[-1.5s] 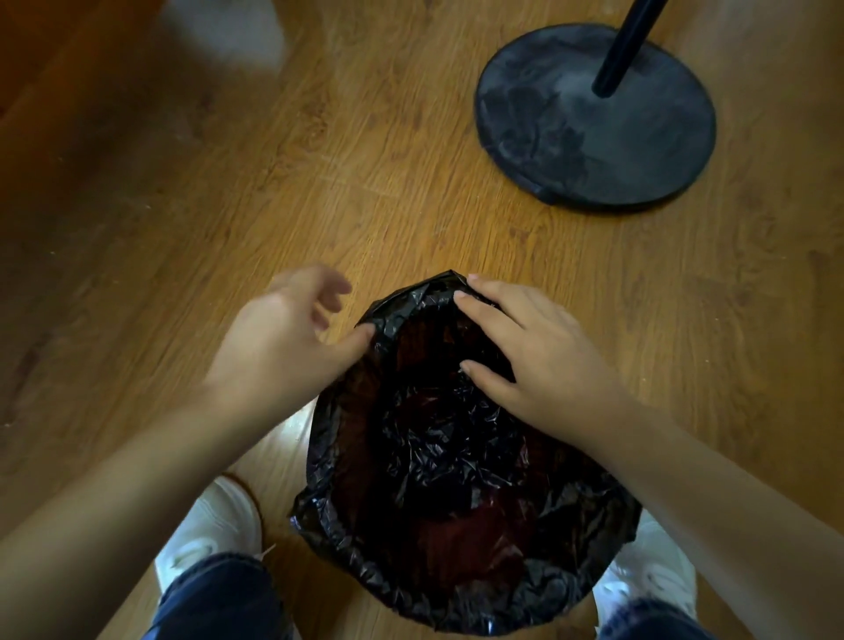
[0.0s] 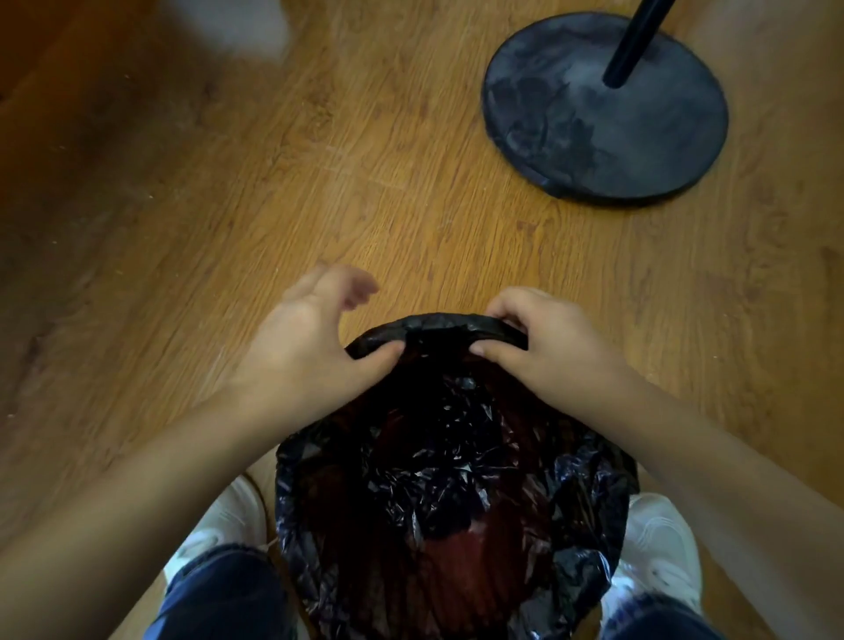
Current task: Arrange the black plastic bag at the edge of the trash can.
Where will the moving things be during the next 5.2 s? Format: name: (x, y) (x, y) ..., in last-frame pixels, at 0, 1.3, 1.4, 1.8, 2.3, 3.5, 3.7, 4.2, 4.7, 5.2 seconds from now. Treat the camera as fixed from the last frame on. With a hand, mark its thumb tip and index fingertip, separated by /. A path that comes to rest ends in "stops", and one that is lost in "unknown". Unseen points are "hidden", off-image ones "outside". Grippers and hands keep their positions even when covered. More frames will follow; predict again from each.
black plastic bag: (455, 482) (426, 490) (431, 488) (430, 502) (440, 490) (457, 464) (435, 476) (429, 489) (457, 472) (449, 489)
red trash can: (452, 491) (430, 498) (434, 497) (432, 510) (442, 499) (457, 467) (437, 480) (433, 493) (458, 470) (453, 487)
left hand: (402, 342)/(383, 293) (436, 332)/(438, 321) (429, 330)/(432, 326) (433, 341)/(431, 345) (403, 350)/(405, 338) (391, 346)/(365, 307) (455, 314)/(450, 268) (414, 344)/(410, 349) (390, 339)/(386, 344) (453, 337)/(463, 323)
right hand: (466, 340)/(479, 332) (469, 348)/(470, 302) (462, 355)/(461, 320) (444, 367)/(445, 353) (477, 367)/(482, 347) (507, 338)/(510, 316) (469, 340)/(468, 313) (453, 350)/(439, 322) (497, 346)/(509, 331) (461, 350)/(466, 305)

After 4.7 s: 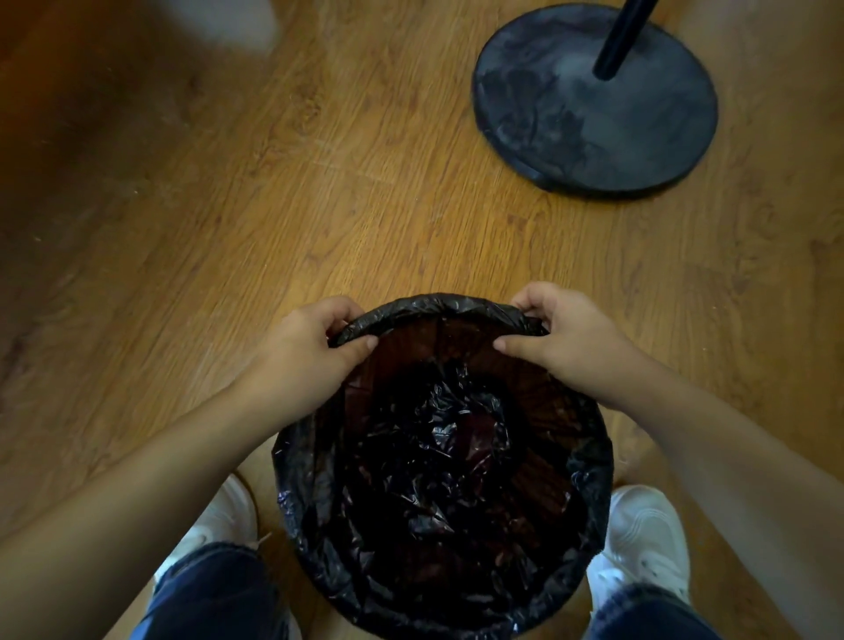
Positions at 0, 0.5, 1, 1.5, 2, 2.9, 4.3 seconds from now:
black plastic bag: (444, 466) (436, 483) (446, 497) (448, 473) (448, 443) (465, 369) (490, 230)
red trash can: (446, 465) (440, 482) (447, 497) (448, 470) (448, 440) (463, 369) (486, 237)
left hand: (378, 334)/(373, 338) (440, 331)/(449, 317) (432, 357)/(428, 342) (396, 329)/(394, 322) (366, 312)/(369, 308) (352, 282)/(349, 280) (462, 342)/(358, 213)
right hand: (485, 339)/(496, 324) (448, 344)/(452, 299) (464, 364)/(452, 343) (499, 350)/(501, 324) (517, 334)/(513, 299) (580, 310)/(567, 261) (517, 348)/(638, 234)

